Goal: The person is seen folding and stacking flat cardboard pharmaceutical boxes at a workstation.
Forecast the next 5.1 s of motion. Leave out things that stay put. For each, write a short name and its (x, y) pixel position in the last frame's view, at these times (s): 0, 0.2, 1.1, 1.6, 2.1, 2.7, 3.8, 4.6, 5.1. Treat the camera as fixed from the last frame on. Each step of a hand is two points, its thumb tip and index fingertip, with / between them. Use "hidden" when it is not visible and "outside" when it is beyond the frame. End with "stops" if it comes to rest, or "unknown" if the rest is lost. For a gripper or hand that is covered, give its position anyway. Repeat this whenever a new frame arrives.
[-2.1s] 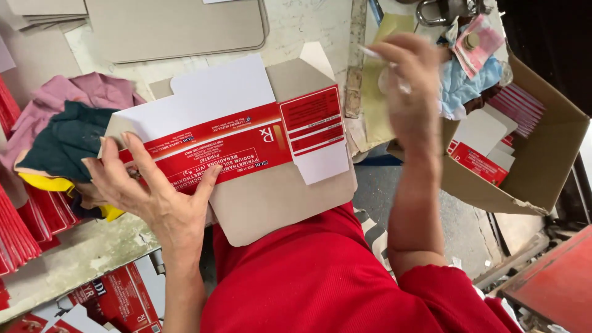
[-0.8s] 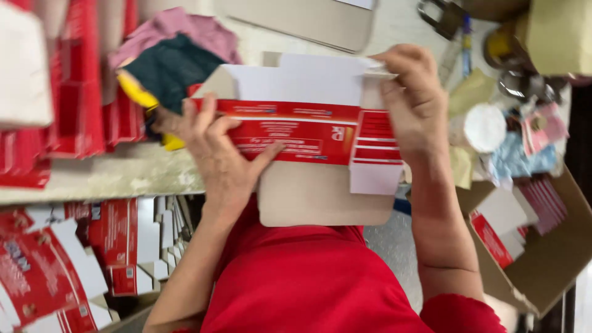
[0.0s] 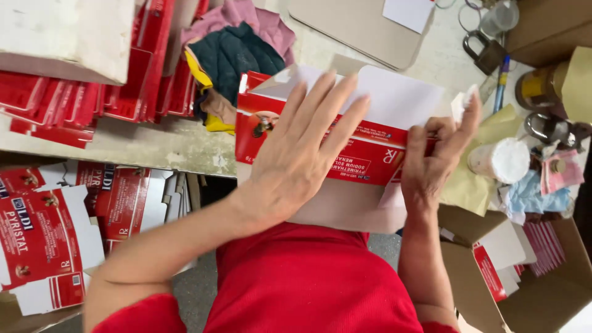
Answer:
red and white flat carton: (347, 148) (355, 157) (378, 176) (352, 164) (334, 144) (337, 147) (325, 216) hidden hidden
red and white flat carton: (361, 26) (361, 26) (361, 26) (361, 26) (361, 26) outside (325, 139) (339, 154) (328, 134)
left hand: (332, 137)/(354, 94) (361, 93)/(395, 47) (392, 171)/(391, 158) (353, 135)/(347, 130) (314, 103)/(320, 75) (321, 105)/(328, 76) (225, 86)/(248, 61) (247, 99)/(261, 102) (281, 102)/(260, 51)
right hand: (423, 129)/(480, 103) (440, 134)/(514, 124) (401, 129)/(412, 41) (462, 123)/(519, 100) (387, 33)/outside outside (406, 81)/(453, 40) (481, 124)/(508, 83) (377, 129)/(448, 84)

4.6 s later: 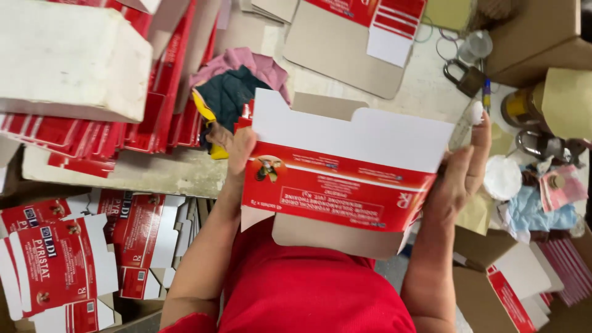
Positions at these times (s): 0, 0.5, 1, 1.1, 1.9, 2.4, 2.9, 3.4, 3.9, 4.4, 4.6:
red and white flat carton: (338, 180) (321, 165) (383, 162) (375, 165) (380, 164) (376, 162) (355, 168) (357, 176) (390, 200) (412, 205) (415, 212)
left hand: (251, 136)/(264, 137) (281, 137)/(261, 97) (331, 169)/(302, 115) (332, 169)/(304, 114) (338, 171)/(314, 118) (339, 168)/(301, 133) (334, 165)/(295, 144) (335, 174)/(349, 135) (374, 129)/(378, 113) (385, 230)/(388, 223) (397, 215)/(397, 201)
right hand: (461, 148)/(483, 111) (372, 156)/(431, 113) (457, 155)/(497, 128) (511, 175)/(515, 158) (479, 158)/(467, 143) (484, 146)/(479, 139) (328, 124)/(300, 104) (413, 156)/(461, 131) (417, 182)/(509, 135) (399, 156)/(425, 71) (404, 160)/(400, 87)

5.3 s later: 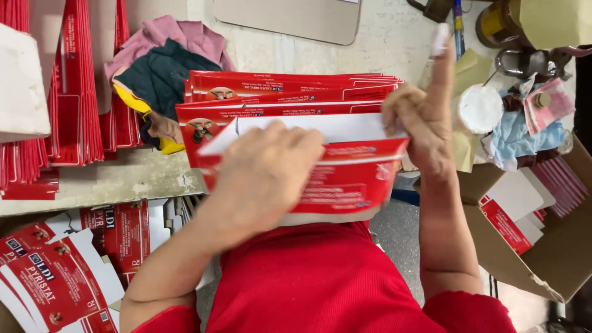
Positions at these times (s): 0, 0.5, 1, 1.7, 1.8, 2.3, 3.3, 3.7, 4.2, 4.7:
red and white flat carton: (310, 171) (292, 140) (291, 150) hidden hidden hidden hidden hidden hidden hidden
stack of folded red cartons: (291, 100) (291, 100) (291, 128) (273, 89) (266, 101) (107, 257) (136, 123) (167, 107) (217, 46) (249, 76)
multicolored cloth pad: (166, 76) (166, 76) (166, 76) (166, 76) (166, 76) (166, 76) (293, 49) outside outside outside
left hand: (306, 158)/(305, 151) (287, 118)/(263, 56) (288, 154)/(261, 114) (279, 127)/(251, 83) (279, 133)/(238, 98) (94, 293)/(37, 253) (202, 164)/(103, 40) (197, 151)/(137, 63) (216, 133)/(185, 51) (175, 124)/(141, 64)
right hand: (405, 97)/(451, 49) (310, 119)/(324, 25) (327, 145)/(315, 44) (271, 64)/outside (263, 59)/outside (183, 77)/outside (327, 86)/(268, 25) (403, 65)/outside (340, 102)/outside (364, 97)/outside

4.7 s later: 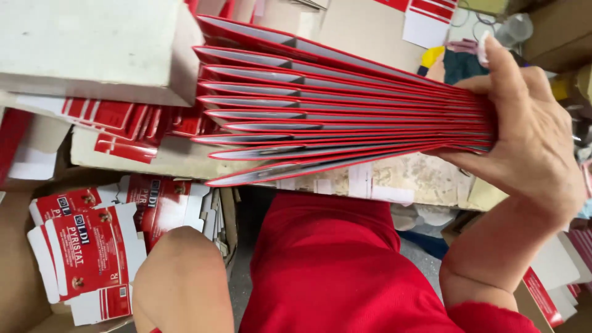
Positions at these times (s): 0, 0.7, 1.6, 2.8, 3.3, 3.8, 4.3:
stack of folded red cartons: (342, 111) (348, 97) (350, 157) (338, 134) (340, 117) (342, 101) (344, 87)
multicolored cloth pad: (458, 63) (458, 63) (458, 63) (458, 63) (458, 63) (368, 157) (94, 147)
left hand: (249, 133)/(237, 81) (269, 282)/(215, 184) (270, 229)/(190, 105) (283, 159)/(238, 97) (442, 140)/(456, 129) (353, 180)/(355, 171) (101, 182)/(86, 180)
right hand: (429, 148)/(493, 38) (418, 139)/(487, 30) (455, 214)/(505, 77) (420, 159)/(447, 66) unknown

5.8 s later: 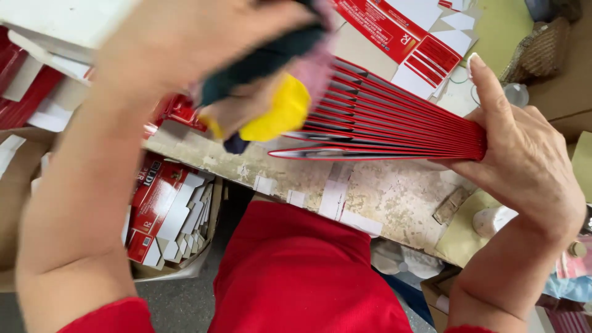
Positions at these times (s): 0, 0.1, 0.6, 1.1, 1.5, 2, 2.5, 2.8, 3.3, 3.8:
stack of folded red cartons: (384, 120) (403, 118) (394, 98) (469, 54) (368, 25) (286, 117) (247, 119) (198, 161) (116, 239) outside
multicolored cloth pad: (264, 74) (341, 96) (232, 79) (324, 165) (322, 171) (337, 163) stops
left hand: (290, 62)/(323, 34) (356, 79)/(374, 61) (259, 48)/(273, 38) (323, 176)/(314, 111) (288, 219)/(278, 143) (218, 259)/(30, 123) (212, 174)/(112, 69) (138, 209)/(105, 166) outside outside
right hand: (431, 159)/(485, 59) (432, 160)/(487, 57) (445, 152)/(512, 50) (496, 74)/(507, 47) (413, 18)/outside (368, 112)/outside (329, 130)/(306, 21) (290, 134)/(205, 1) unknown

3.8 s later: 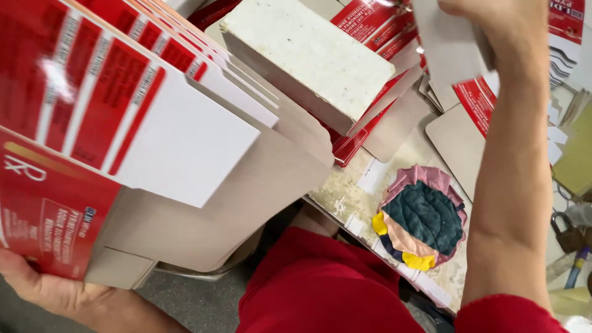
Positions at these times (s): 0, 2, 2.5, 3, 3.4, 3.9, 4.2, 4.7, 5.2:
stack of folded red cartons: (111, 148) (291, 45) (280, 46) (287, 53) (292, 54) (281, 55) (249, 74) (257, 83) (257, 83)
multicolored cloth pad: (421, 217) (421, 217) (421, 217) (421, 217) (421, 217) (421, 217) (421, 217) (421, 217) (447, 211)
scuffed white block: (305, 60) hidden hidden (371, 38) stops
clean white block: (451, 39) (478, 105) (478, 105) (478, 105) (475, 121) (415, 78) (348, 64) (281, 50) (281, 50)
left hand: outside/(16, 221) (208, 39)/(221, 36) (220, 44)/(204, 23) (236, 45)/(212, 33) (243, 51)/(208, 21) (215, 59)/(202, 35) (218, 55)/(191, 34) (225, 73)/(219, 46) (424, 251)/(434, 225)

